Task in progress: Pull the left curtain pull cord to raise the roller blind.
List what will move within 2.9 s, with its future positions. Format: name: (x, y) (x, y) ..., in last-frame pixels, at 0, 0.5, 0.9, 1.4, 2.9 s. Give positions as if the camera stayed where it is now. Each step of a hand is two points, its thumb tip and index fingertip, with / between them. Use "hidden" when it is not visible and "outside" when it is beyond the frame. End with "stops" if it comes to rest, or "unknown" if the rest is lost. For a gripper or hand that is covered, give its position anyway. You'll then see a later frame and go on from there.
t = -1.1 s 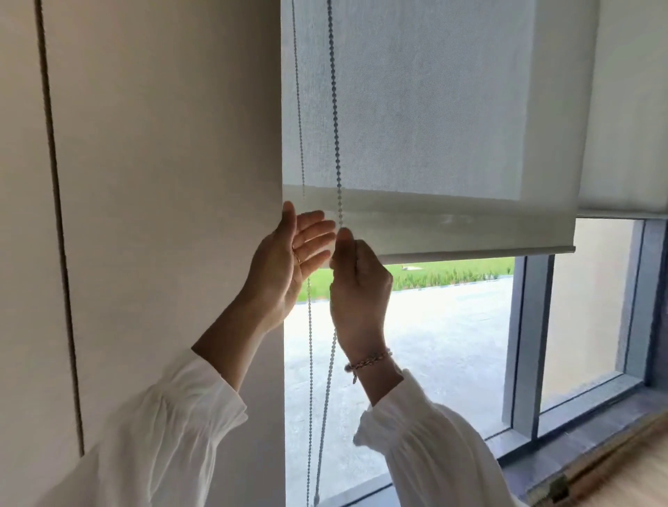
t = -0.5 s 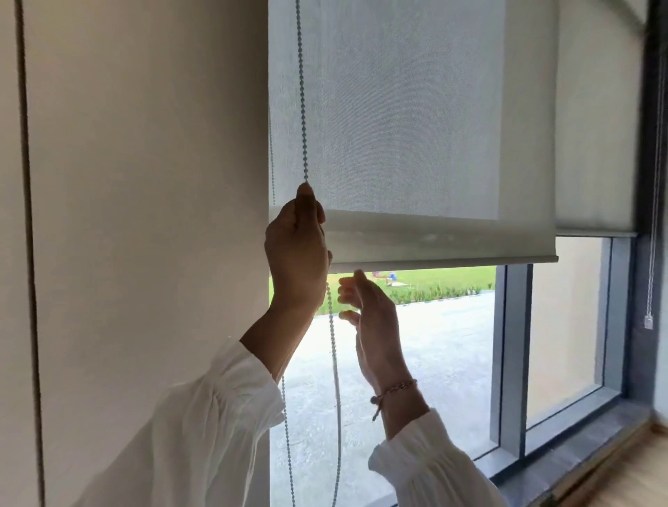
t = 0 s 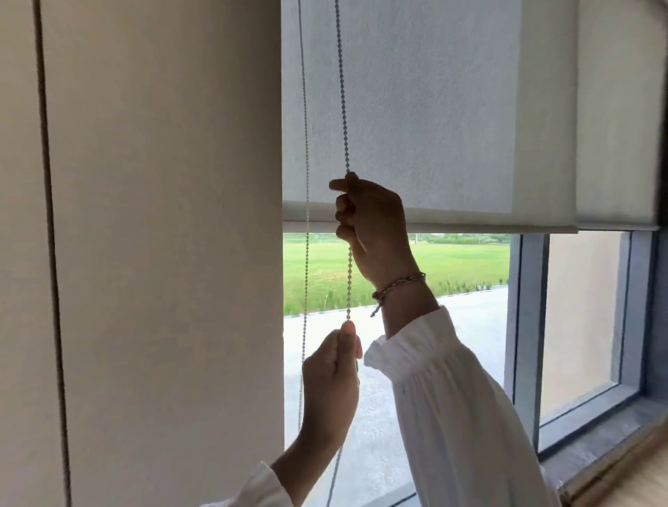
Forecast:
beaded pull cord: (350, 267) (350, 274) (358, 243) (365, 215) (352, 221)
gray roller blind: (432, 115) (425, 127) (426, 119) (426, 109) (432, 99)
left hand: (349, 322)/(360, 367) (345, 320)/(363, 353) (302, 245)/(330, 248) (337, 123)/(358, 134) (336, 138)/(350, 154)
right hand: (347, 178)/(330, 187) (354, 183)/(338, 199) (362, 192)/(346, 200) (366, 219)/(347, 223) (358, 237)/(337, 240)

